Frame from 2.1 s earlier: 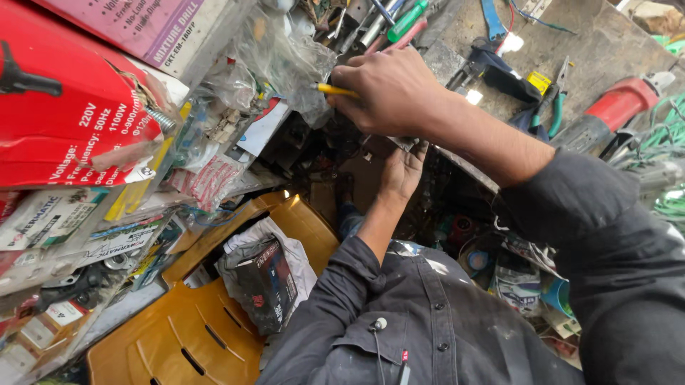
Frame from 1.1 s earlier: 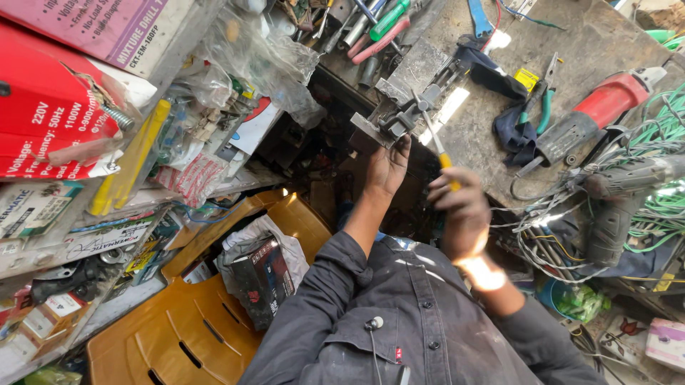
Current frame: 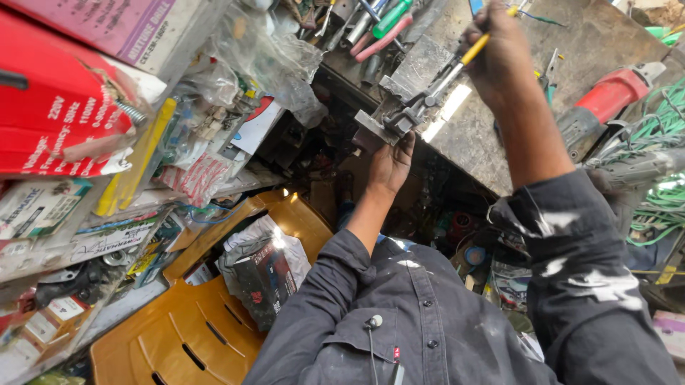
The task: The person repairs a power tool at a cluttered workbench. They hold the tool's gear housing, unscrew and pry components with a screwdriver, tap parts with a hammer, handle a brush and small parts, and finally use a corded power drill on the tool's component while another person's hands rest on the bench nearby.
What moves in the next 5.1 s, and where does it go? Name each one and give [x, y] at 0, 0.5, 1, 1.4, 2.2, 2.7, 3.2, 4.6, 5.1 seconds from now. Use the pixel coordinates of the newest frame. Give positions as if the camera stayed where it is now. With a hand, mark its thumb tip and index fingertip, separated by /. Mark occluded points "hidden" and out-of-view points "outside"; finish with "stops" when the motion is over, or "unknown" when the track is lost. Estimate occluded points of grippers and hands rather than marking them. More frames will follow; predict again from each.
yellow-handled screwdriver: [468, 58] [486, 43] [481, 176] [417, 202] [393, 176] [384, 171] [382, 170] [369, 169] [392, 160]
metal bearing puller: [412, 113] [412, 111] [409, 112] [414, 107] [413, 105] [414, 106] [417, 105] [398, 102] [397, 102]
round metal gear housing with spindle: [398, 133] [398, 131] hidden hidden hidden hidden hidden [408, 113] [407, 117]
left hand: [388, 126]/[399, 112] [390, 126]/[402, 112] [369, 158]/[369, 140] [406, 142]/[421, 83] [401, 138]/[421, 76] [397, 136]/[426, 76] [399, 136]/[433, 76] [398, 134]/[416, 102] [397, 135]/[415, 100]
right hand: outside/[482, 10] outside [510, 185]/[492, 188] [432, 225]/[417, 220] [401, 187]/[394, 173] [387, 174]/[386, 173] [383, 172]/[386, 187] [364, 163]/[360, 156] [419, 123]/[398, 123]

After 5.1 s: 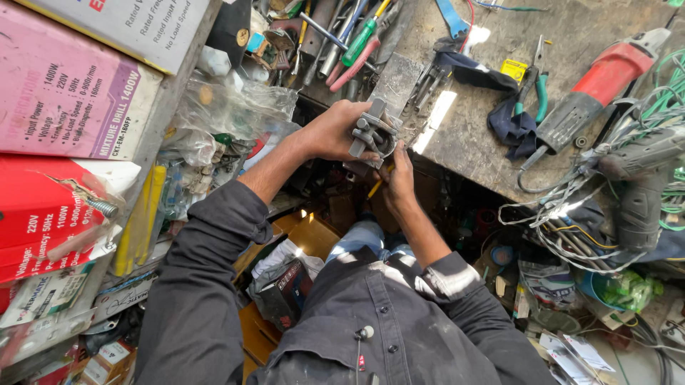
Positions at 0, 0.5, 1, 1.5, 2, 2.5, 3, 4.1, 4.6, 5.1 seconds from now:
yellow-handled screwdriver: [383, 179] [377, 179] [429, 176] [513, 201] [516, 203] [498, 198] [435, 192] [430, 174] [445, 183] [448, 184]
metal bearing puller: [368, 128] [396, 142] [442, 113] [495, 96] [488, 88] [486, 88] [469, 99] stops
round metal gear housing with spindle: [380, 141] [393, 156] [443, 158] [532, 187] [536, 188] [515, 180] [422, 173] [400, 176] [412, 182] [416, 180]
left hand: [374, 160]/[386, 124] [394, 172]/[403, 125] [452, 150]/[454, 115] [507, 109]/[503, 83] [517, 101]/[471, 89] [502, 112]/[496, 90] [426, 192]/[425, 156] [390, 191]/[393, 156] [397, 183]/[401, 173] [401, 177]/[404, 175]
right hand: [403, 139]/[383, 141] [407, 143]/[391, 143] [455, 151]/[443, 152] [559, 186]/[539, 183] [563, 185]/[537, 178] [544, 174]/[517, 171] [456, 161]/[433, 158] [409, 187]/[412, 170] [422, 191]/[431, 176] [425, 189]/[437, 172]

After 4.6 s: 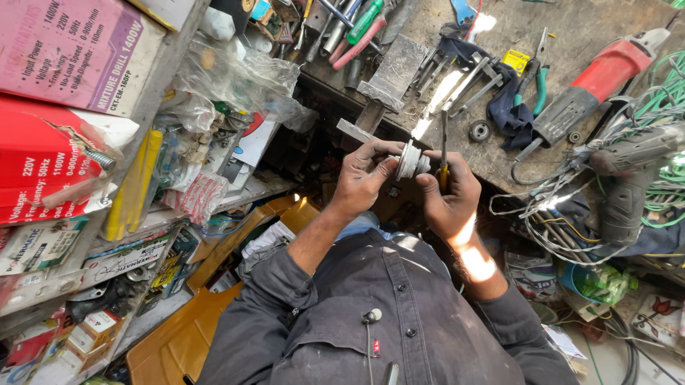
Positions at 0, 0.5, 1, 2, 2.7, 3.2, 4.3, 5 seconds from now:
yellow-handled screwdriver: [443, 164] [446, 165] [442, 162] [451, 159] [459, 164] [453, 159] [488, 136] [496, 136]
round metal gear housing with spindle: [411, 161] [414, 160] [409, 159] [422, 168] [429, 165] [421, 157] [396, 154] [489, 133]
left hand: [396, 162]/[401, 153] [400, 157]/[403, 155] [395, 155]/[401, 155] [441, 190]/[423, 143] [431, 184]/[427, 149] [412, 168]/[422, 142] [391, 143]/[402, 136] [491, 106]/[498, 124]
right hand: [420, 171]/[430, 157] [423, 169]/[436, 153] [417, 168]/[432, 152] [445, 169]/[433, 156] [440, 172]/[444, 156] [431, 173]/[439, 153] [482, 154]/[492, 130] [631, 208]/[640, 203]

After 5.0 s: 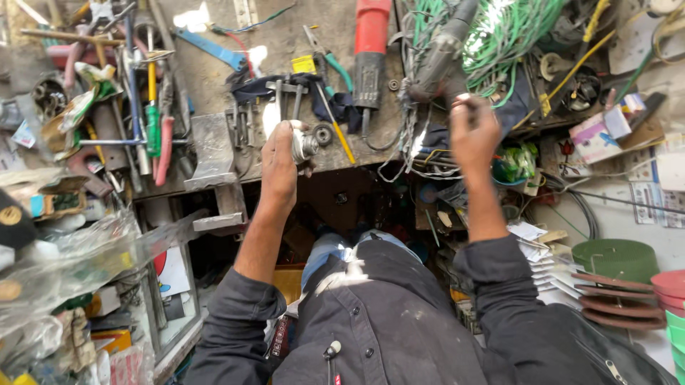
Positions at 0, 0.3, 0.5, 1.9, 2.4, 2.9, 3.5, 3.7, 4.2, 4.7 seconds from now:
round metal gear housing with spindle: [303, 144] [343, 147] [344, 151] [305, 167] [206, 174] [173, 175] [220, 144] [238, 137] [234, 143] [249, 148]
flat blue pin spanner: [212, 49] [212, 49] [212, 49] [212, 49] [212, 49] [209, 43] [278, 108] [266, 138] [261, 142] [263, 154]
left hand: [282, 126]/[305, 131] [328, 124]/[347, 133] [333, 129]/[350, 138] [290, 148]/[309, 154] [171, 158]/[208, 159] [149, 159]/[173, 157] [182, 132]/[217, 128] [201, 127]/[232, 123] [203, 135]/[230, 128] [228, 129]/[251, 136]
right hand: [459, 108]/[462, 100] [518, 51]/[534, 35] [503, 35]/[530, 20] [500, 25]/[496, 24] [232, 48]/[232, 37] [223, 54]/[230, 45] [280, 111]/[278, 102] [272, 142]/[269, 126] [263, 150]/[261, 130] [258, 163]/[259, 139]

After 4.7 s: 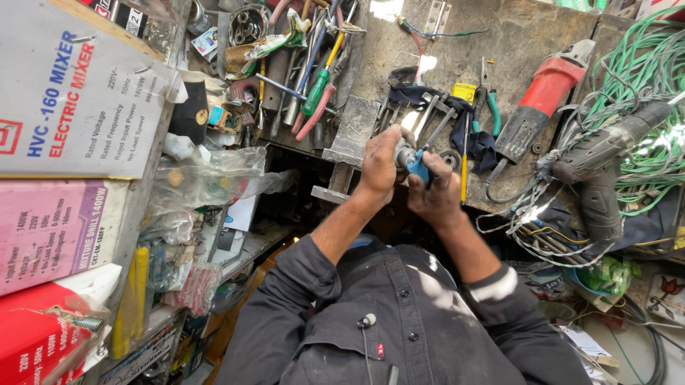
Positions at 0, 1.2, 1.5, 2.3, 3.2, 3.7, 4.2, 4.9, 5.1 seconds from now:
yellow-handled screwdriver: [464, 156] [464, 156] [464, 156] [464, 156] [464, 156] [464, 156] [464, 156] [464, 156] [455, 181]
round metal gear housing with spindle: [405, 156] [412, 114] [442, 150] [432, 135] [456, 117] [460, 138] [375, 167] [338, 171] [333, 168]
flat blue pin spanner: [421, 170] [429, 149] [462, 158] [465, 153] [460, 153] [476, 170] [413, 179] [486, 94] [485, 100]
left hand: [397, 132]/[412, 147] [406, 85]/[410, 99] [438, 123]/[444, 147] [444, 124]/[438, 115] [446, 97]/[449, 100] [483, 159]/[464, 109] [386, 182]/[373, 138] [322, 161]/[336, 159] [313, 159]/[337, 158]
right hand: [409, 174]/[427, 157] [426, 183]/[439, 178] [472, 135]/[479, 125] [478, 168]/[467, 164] [449, 173]/[471, 139] [466, 184]/[460, 171] [413, 195]/[414, 166] [472, 139]/[488, 119] [460, 174]/[474, 164]

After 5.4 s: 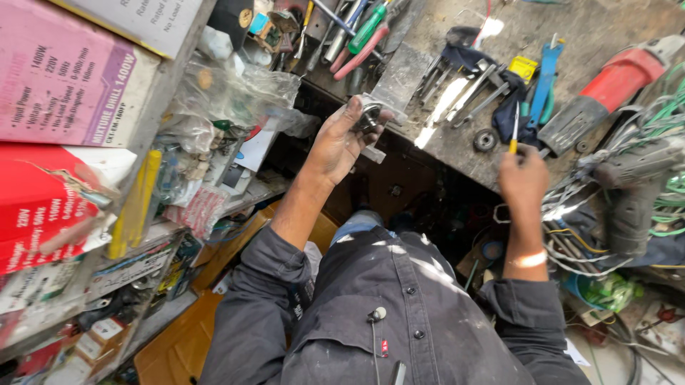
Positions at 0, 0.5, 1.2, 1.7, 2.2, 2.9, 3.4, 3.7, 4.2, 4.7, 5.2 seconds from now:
yellow-handled screwdriver: [514, 140] [389, 206] [395, 204] [378, 186] [356, 171] [327, 159] [374, 188] [344, 168] [376, 186] [314, 164] [348, 165]
round metal gear housing with spindle: [367, 115] [353, 115] [354, 120] [339, 117] [342, 116] [356, 115] [361, 123] [359, 118] [361, 127] [365, 127] [366, 124]
bench vise sliding jaw: [371, 153] [371, 153] [371, 153] [371, 153] [365, 150] [367, 152] [365, 155] [364, 153] [362, 150] [355, 142] [364, 147]
left hand: [352, 101]/[374, 108] [340, 103]/[362, 109] [340, 101]/[362, 105] [337, 96]/[358, 103] [356, 139]/[349, 102] [358, 142]/[363, 101] [358, 152]/[374, 108] [356, 148]/[372, 104] [354, 151]/[373, 112] [359, 149]/[379, 111] [360, 145]/[380, 106]
right hand: [510, 154]/[517, 147] [402, 217]/[403, 207] [403, 212]/[405, 203] [381, 189]/[379, 182] [356, 167]/[352, 166] [297, 136]/[288, 140] [371, 198]/[383, 204] [317, 144]/[316, 142] [368, 198]/[355, 206] [308, 151]/[294, 165] [332, 159]/[327, 150]

